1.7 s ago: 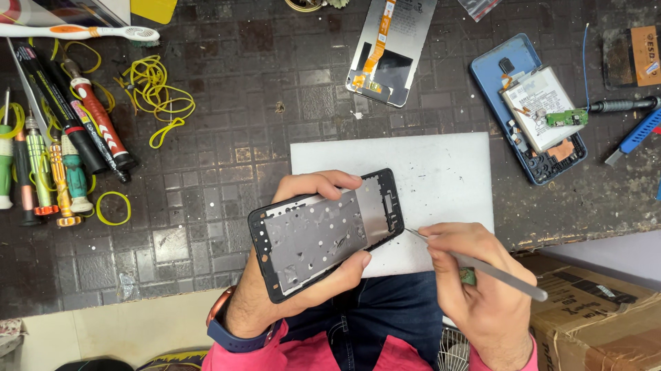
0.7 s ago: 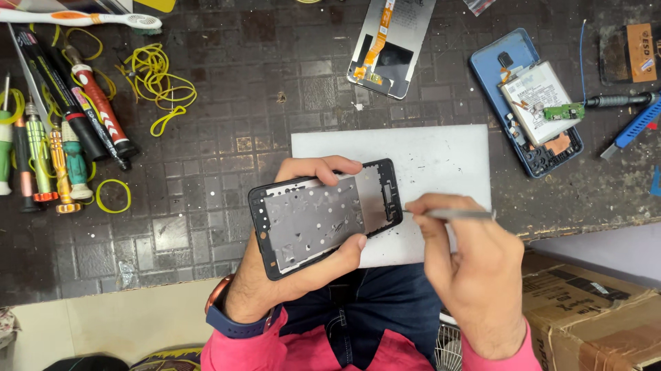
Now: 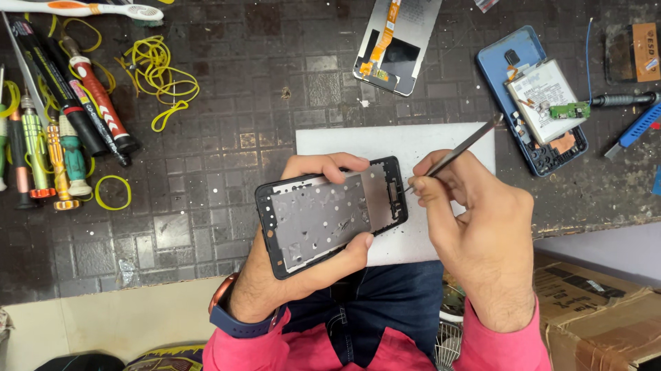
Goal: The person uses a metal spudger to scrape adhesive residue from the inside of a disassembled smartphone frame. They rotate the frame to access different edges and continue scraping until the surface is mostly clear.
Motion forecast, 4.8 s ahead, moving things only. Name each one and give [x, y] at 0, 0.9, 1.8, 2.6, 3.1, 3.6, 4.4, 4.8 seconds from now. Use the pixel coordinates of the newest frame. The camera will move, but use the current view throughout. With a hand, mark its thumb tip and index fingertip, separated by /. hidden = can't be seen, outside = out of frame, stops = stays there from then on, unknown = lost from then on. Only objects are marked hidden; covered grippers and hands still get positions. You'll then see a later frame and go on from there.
black smartphone frame: [332, 216] [333, 216] [333, 212] [368, 227] [393, 209] [383, 218] [375, 179] [372, 177]
metal spudger tool: [452, 155] [468, 166] [488, 194] [523, 183] [517, 113] [506, 114] [529, 184] [528, 192]
left hand: [366, 242]/[338, 180] [365, 239]/[339, 179] [369, 237]/[341, 165] [395, 277]/[364, 177] [377, 231]/[354, 181] [363, 233]/[363, 175] [396, 174]/[372, 150] [394, 172]/[370, 148]
right hand: [424, 179]/[424, 170] [429, 189]/[430, 182] [435, 197]/[444, 188] [471, 189]/[469, 179] [467, 130]/[469, 121] [459, 130]/[459, 120] [493, 176]/[499, 169] [491, 181]/[495, 176]

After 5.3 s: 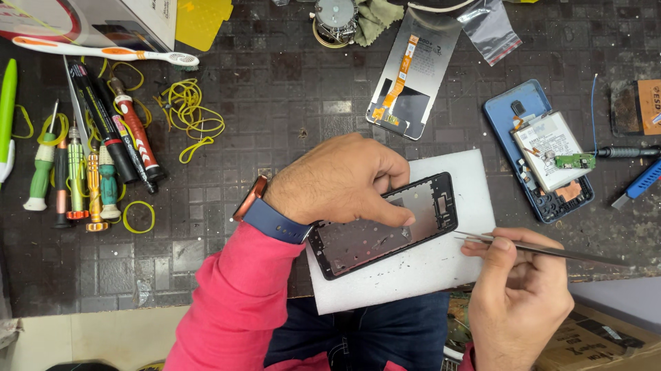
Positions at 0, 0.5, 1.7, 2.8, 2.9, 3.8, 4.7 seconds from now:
metal spudger tool: [541, 249] [547, 242] [519, 222] [537, 250] [535, 251] outside [530, 221]
left hand: [403, 225]/[378, 200] [408, 225]/[377, 199] [408, 225]/[373, 198] [409, 230]/[368, 198] [410, 229]/[367, 199] [414, 232]/[377, 203] [408, 211]/[408, 194]
right hand: [500, 237]/[502, 234] [502, 235]/[500, 230] [489, 219]/[480, 221] [509, 236]/[498, 237] [506, 237]/[497, 241] outside [492, 206]/[496, 209]

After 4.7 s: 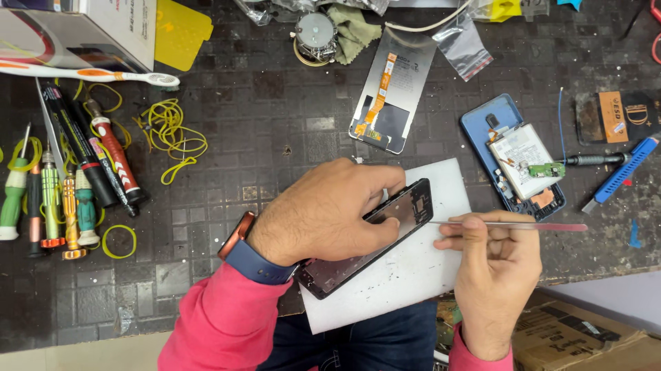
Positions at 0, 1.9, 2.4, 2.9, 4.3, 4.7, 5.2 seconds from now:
black smartphone frame: [366, 239] [368, 238] [358, 245] [355, 252] [378, 268] stops
metal spudger tool: [508, 225] [658, 193] [648, 237] stops
white and orange toothbrush: [85, 74] [85, 74] [85, 74] [130, 58] [509, 348] [472, 369] [469, 357]
left hand: [391, 223]/[391, 205] [393, 228]/[387, 201] [380, 228]/[388, 197] [381, 219]/[406, 173] [378, 187]/[358, 182] [379, 194]/[371, 182] [383, 199]/[373, 181]
right hand: [472, 213]/[476, 215] [660, 193]/[658, 187] [215, 97]/[139, 77] [143, 69]/[137, 43] [509, 342]/[518, 290] [454, 337]/[449, 313] [428, 325]/[414, 295]

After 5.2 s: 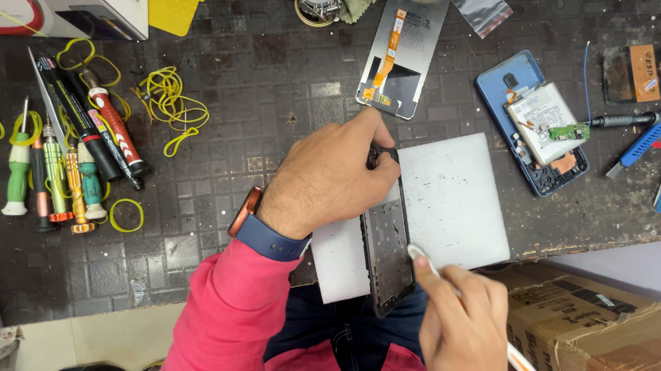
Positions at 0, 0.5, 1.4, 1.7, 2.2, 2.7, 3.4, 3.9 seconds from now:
white and orange toothbrush: [477, 319] [461, 331] [445, 333] [436, 299] [436, 298] [432, 285] [451, 333] [447, 345]
right hand: [436, 290]/[422, 261] [435, 305]/[424, 276] [433, 304]/[425, 275] [426, 287]/[417, 256] [425, 294]/[420, 263] [423, 287]/[409, 246] [453, 330]/[438, 291] [451, 346]/[457, 305]

